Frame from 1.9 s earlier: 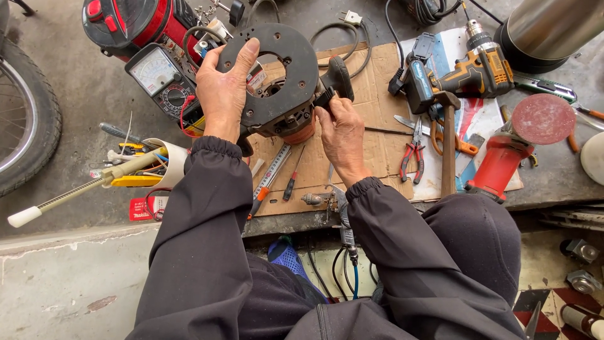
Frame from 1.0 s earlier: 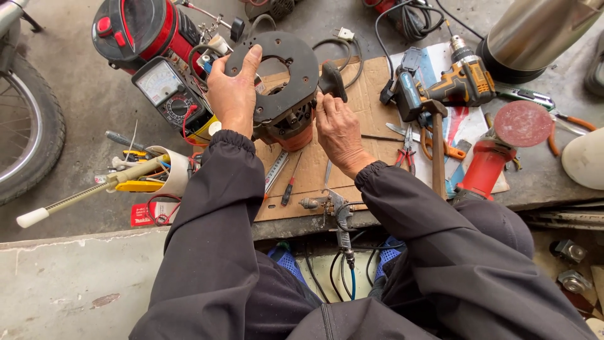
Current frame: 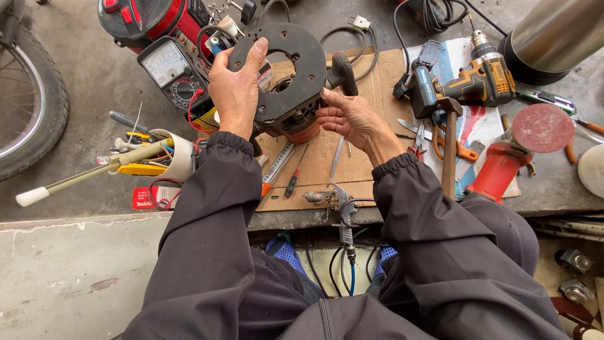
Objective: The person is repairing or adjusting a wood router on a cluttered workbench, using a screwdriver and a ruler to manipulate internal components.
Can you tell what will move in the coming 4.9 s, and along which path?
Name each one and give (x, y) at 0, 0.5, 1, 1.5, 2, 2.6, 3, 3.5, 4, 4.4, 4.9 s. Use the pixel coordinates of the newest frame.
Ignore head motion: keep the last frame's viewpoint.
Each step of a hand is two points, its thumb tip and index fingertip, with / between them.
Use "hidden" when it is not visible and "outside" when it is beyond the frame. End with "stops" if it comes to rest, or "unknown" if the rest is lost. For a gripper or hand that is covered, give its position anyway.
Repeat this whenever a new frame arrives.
right hand: (326, 93)/(321, 103) (323, 92)/(327, 96) (331, 92)/(329, 104) (349, 94)/(339, 104) (335, 96)/(340, 92) (320, 102)/(318, 94) (348, 106)/(342, 90) (316, 103)/(330, 101) (330, 90)/(331, 97) (354, 96)/(341, 107) (341, 99)/(338, 103)

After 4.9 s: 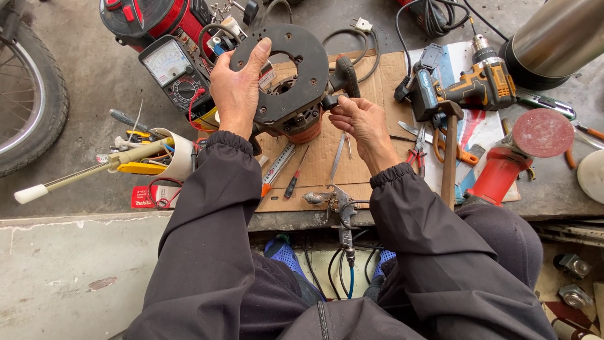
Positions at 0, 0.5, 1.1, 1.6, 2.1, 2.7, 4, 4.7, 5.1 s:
red and black wood router: (288, 89) (289, 89) (287, 87) (288, 89) (286, 87) (286, 87) (336, 80) (359, 76) (336, 80)
left hand: (264, 46)/(248, 52) (266, 46)/(249, 52) (265, 45)/(250, 49) (266, 46)/(248, 50) (263, 46)/(252, 51) (193, 92)/(206, 72) (291, 108)/(299, 97) (302, 95)/(309, 86) (287, 96)/(305, 94)
right hand: (342, 99)/(339, 103) (333, 100)/(336, 99) (322, 108)/(323, 94) (347, 97)/(341, 104) (374, 50)/(375, 41) (283, 45)/(285, 4) (372, 20)/(386, 6) (423, 42)/(421, 35) (376, 32)/(383, 19)

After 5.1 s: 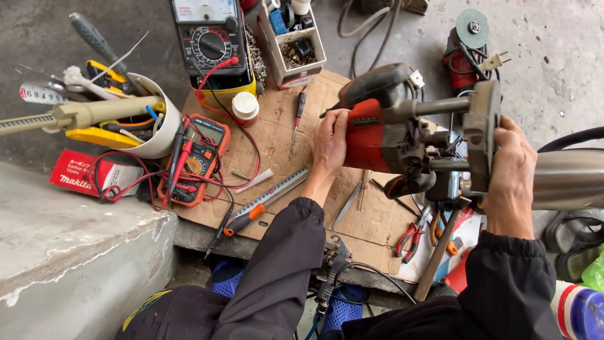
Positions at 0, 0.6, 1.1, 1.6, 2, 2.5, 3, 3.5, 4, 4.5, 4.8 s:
red and black wood router: (411, 134) (385, 112) (380, 115) (382, 123) (385, 125) (386, 124) (383, 120) (379, 119) (381, 117) (400, 130) (401, 133)
left hand: (344, 114)/(353, 115) (316, 114)/(323, 119) (312, 127)/(321, 136) (315, 134)/(321, 141) (311, 133)/(320, 140) (307, 131)/(318, 139) (307, 127)/(319, 135) (306, 124)/(318, 131) (308, 130)/(316, 135) (358, 47)/(344, 13) (275, 144)/(302, 157)
right hand: (500, 132)/(492, 112) (440, 75)/(472, 60) (416, 74)/(433, 37) (428, 54)/outside (351, 72)/(363, 24) (348, 68)/(350, 44) (347, 58)/(348, 47) (348, 54)/(350, 43) (353, 47)/(352, 41) (391, 23)/outside (387, 24)/outside

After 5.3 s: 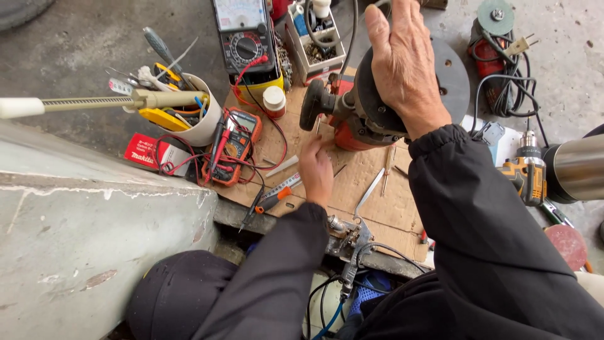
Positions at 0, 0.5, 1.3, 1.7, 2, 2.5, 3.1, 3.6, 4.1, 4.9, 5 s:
red and black wood router: (385, 100) (403, 91) (435, 105) (440, 104) (430, 102) (434, 111) (417, 104) (419, 105) (433, 115) (444, 132) (444, 132)
left hand: (322, 151)/(327, 141) (391, 56)/outside (427, 53)/(419, 29) (426, 50)/(419, 26) (425, 50)/(416, 25) (455, 111)/(440, 82) (429, 151)/(429, 109) (427, 144)/(438, 110) (393, 134)/(427, 83) (402, 148)/(414, 128) (375, 162)/(382, 146)
right hand: (373, 15)/outside outside (434, 144)/(418, 144) (425, 142)/(434, 140) (418, 142)/(428, 127) (449, 163)/(472, 144) (436, 126)/(450, 103) (446, 131)/(457, 109) (492, 177)/(509, 154) outside outside

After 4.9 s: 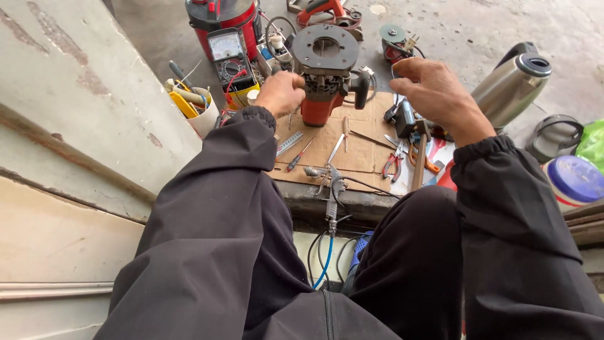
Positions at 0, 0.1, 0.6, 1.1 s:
left hand: (297, 95)/(303, 88) (292, 114)/(297, 109) (278, 118)/(284, 117) (248, 86)/(242, 71)
right hand: (396, 85)/(394, 68) (386, 84)/(380, 72) (353, 130)/(356, 127) (347, 137)/(347, 141)

